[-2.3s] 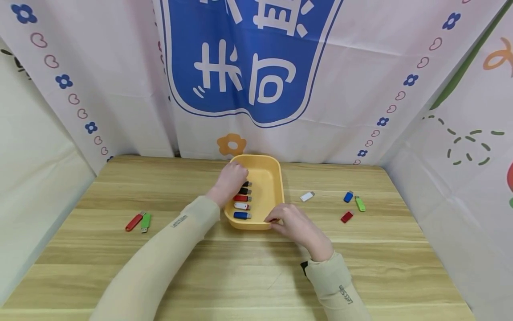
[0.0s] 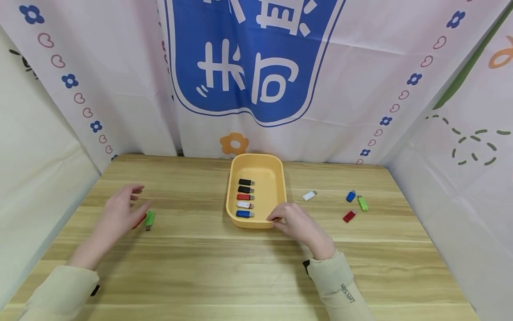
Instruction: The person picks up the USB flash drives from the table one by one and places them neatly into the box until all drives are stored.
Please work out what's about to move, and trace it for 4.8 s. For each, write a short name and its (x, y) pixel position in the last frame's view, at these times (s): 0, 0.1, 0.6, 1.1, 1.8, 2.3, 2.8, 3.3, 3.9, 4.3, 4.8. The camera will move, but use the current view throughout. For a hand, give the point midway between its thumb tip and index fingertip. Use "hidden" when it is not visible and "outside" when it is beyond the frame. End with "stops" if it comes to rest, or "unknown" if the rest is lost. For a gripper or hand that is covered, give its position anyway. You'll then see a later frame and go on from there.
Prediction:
red USB flash drive: (140, 220) (140, 220) (140, 220) (139, 219) (140, 214) (148, 204) (169, 195) (189, 190) (211, 180) (223, 176) (234, 172)
left hand: (141, 196) (138, 200) (129, 216) (130, 220) (132, 217) (142, 206) (159, 198) (178, 190) (201, 181) (215, 176) (225, 172)

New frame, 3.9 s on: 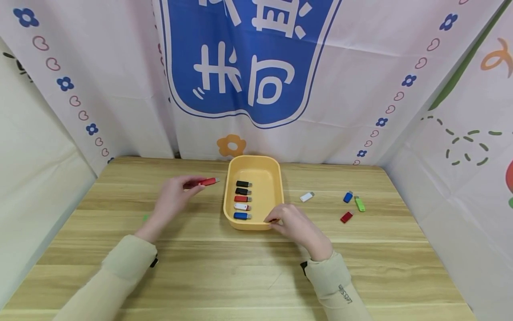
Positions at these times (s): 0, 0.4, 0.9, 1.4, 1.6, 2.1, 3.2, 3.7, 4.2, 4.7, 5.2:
red USB flash drive: (208, 182) (221, 178) (231, 173) (241, 170) (243, 170) (246, 171) (247, 174) stops
left hand: (198, 183) (212, 178) (223, 173) (231, 171) (234, 171) (238, 172) (234, 171) (234, 173) (234, 174) (234, 173) (239, 172)

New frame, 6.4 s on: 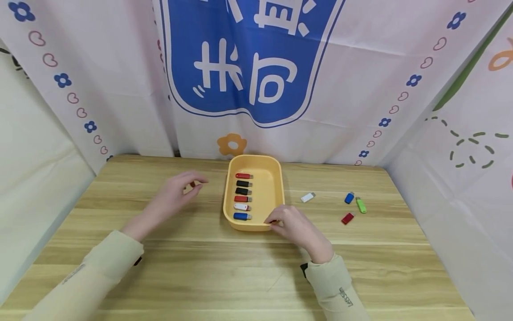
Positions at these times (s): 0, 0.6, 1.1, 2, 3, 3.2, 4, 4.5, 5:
green USB flash drive: (146, 222) (146, 222) (146, 222) (145, 224) (166, 216) (174, 211) (204, 207) (221, 202) (236, 204)
left hand: (199, 184) (148, 197) (141, 212) (141, 220) (157, 216) (165, 211) (193, 206) (210, 202) (225, 204)

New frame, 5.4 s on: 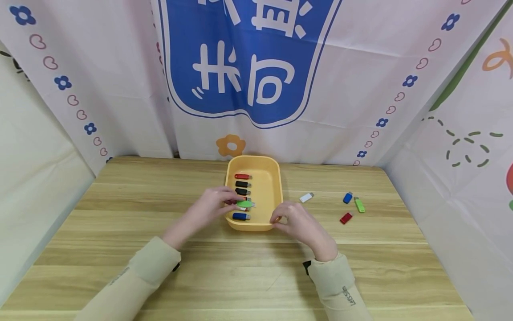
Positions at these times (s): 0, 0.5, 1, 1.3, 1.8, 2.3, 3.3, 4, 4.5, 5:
green USB flash drive: (245, 204) (253, 207) (259, 211) (262, 212) (264, 215) stops
left hand: (235, 205) (242, 208) (249, 211) (252, 212) (253, 216) (253, 217) (252, 217) (248, 193) (233, 185) (222, 188)

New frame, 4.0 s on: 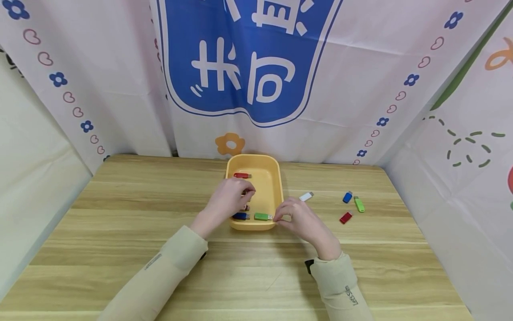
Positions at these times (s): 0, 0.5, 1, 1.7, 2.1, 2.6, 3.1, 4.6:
left hand: (248, 193) (232, 184) (221, 188) stops
right hand: (267, 223) (267, 223) (268, 222) (269, 218) (286, 198) (300, 192) (301, 195) (294, 195)

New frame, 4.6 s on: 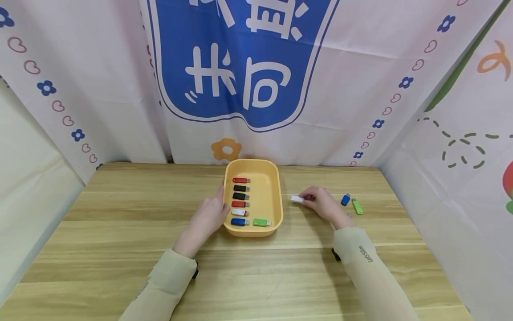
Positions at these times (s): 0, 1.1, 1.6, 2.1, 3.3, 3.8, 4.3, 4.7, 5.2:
white USB flash drive: (297, 199) (291, 190) (285, 190) (279, 192) (265, 199) (261, 203) (261, 206) stops
right hand: (292, 199) (286, 191) (281, 191) (275, 193) (261, 199) (257, 203) (256, 207) stops

